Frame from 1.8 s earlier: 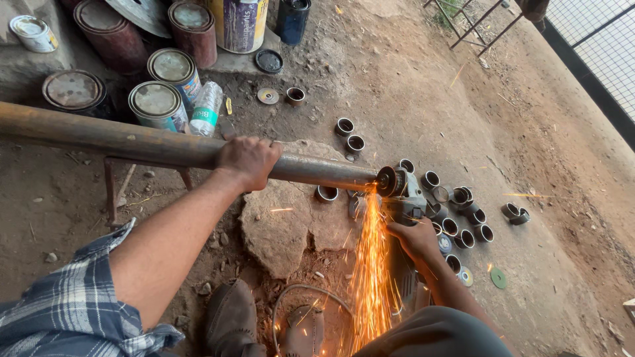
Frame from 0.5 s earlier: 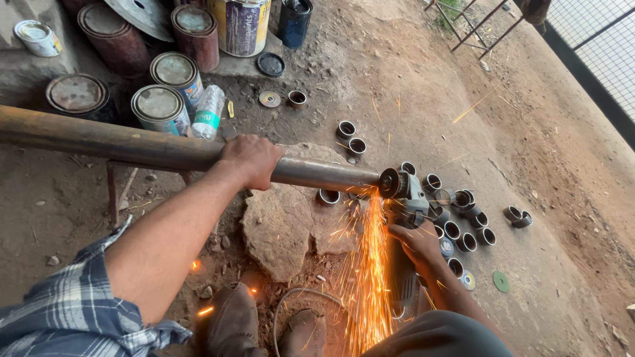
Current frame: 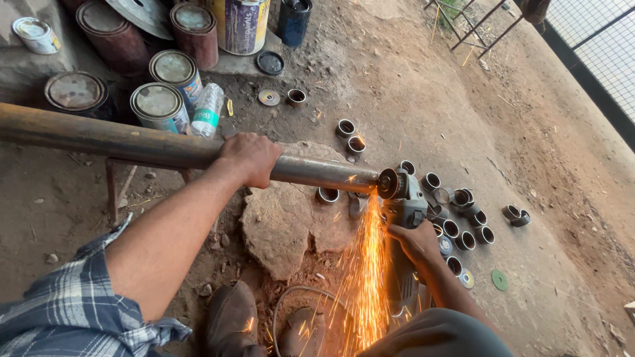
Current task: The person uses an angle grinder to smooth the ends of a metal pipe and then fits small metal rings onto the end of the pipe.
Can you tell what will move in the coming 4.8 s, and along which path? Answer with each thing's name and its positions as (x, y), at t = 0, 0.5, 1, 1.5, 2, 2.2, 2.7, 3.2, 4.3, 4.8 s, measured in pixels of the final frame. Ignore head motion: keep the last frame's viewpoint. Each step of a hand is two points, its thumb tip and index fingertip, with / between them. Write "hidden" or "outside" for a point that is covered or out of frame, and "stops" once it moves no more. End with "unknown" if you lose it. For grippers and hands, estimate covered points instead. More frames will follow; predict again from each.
left hand: (259, 174)/(271, 158) (260, 174)/(272, 157) (256, 169)/(271, 159) (262, 171)/(275, 162) (273, 156)/(276, 151) (273, 154)/(279, 148) (269, 159)/(275, 152) (270, 160)/(276, 151) (267, 159)/(274, 153) (264, 170)/(274, 155)

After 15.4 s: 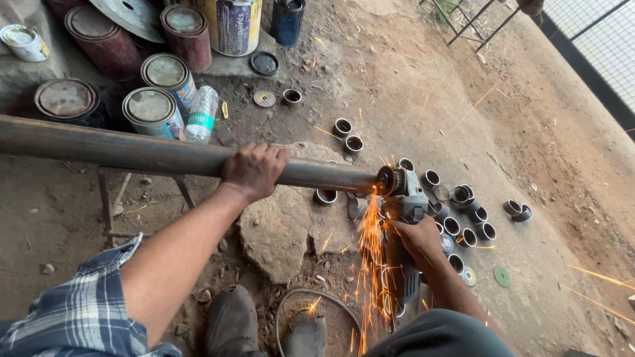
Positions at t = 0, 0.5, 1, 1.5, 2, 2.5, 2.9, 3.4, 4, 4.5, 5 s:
left hand: (272, 160)/(278, 154) (265, 175)/(275, 163) (265, 177)/(274, 162) (264, 178)/(276, 162) (266, 178)/(274, 162) (268, 190)/(276, 167) (281, 160)/(285, 152) (279, 159)/(283, 152) (277, 159)/(280, 154) stops

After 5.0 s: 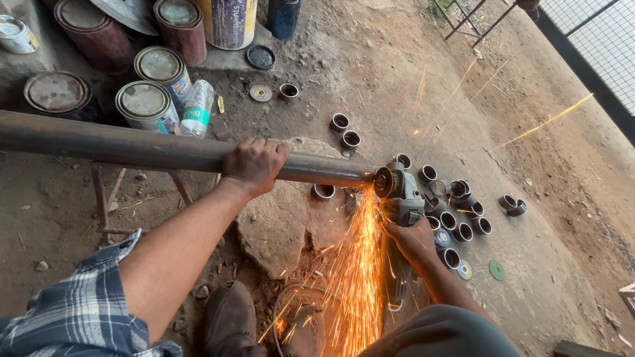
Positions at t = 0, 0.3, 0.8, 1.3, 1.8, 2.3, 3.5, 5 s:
left hand: (270, 158)/(276, 151) (268, 163)/(278, 152) (267, 166)/(277, 154) (266, 168)/(277, 155) (265, 168)/(276, 156) (265, 172)/(275, 157) (275, 154)/(280, 148) (265, 172)/(275, 160)

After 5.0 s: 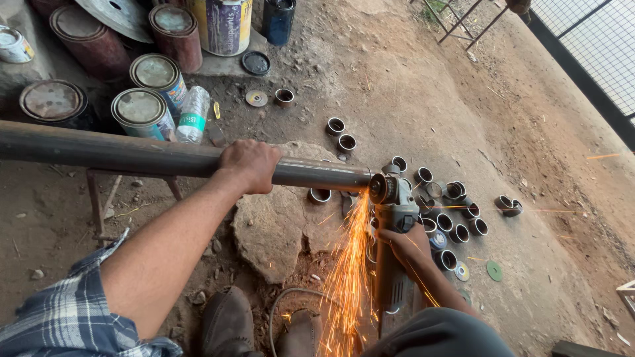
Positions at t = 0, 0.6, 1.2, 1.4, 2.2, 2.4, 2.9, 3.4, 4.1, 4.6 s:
left hand: (259, 178)/(268, 166) (267, 169)/(278, 159) (269, 169)/(274, 163) (268, 167)/(273, 163) (267, 169)/(273, 162) (266, 169)/(272, 162) (266, 169)/(273, 161) (262, 173)/(271, 167) (259, 180)/(270, 170) (268, 164)/(272, 161)
right hand: (380, 236)/(383, 230) (387, 223)/(388, 226) (384, 229)/(389, 230) (383, 230)/(387, 231) (384, 232)/(391, 229) (384, 232)/(393, 230) (385, 230)/(397, 225) (386, 227)/(387, 228) (387, 227)/(392, 225) (384, 227)/(392, 225)

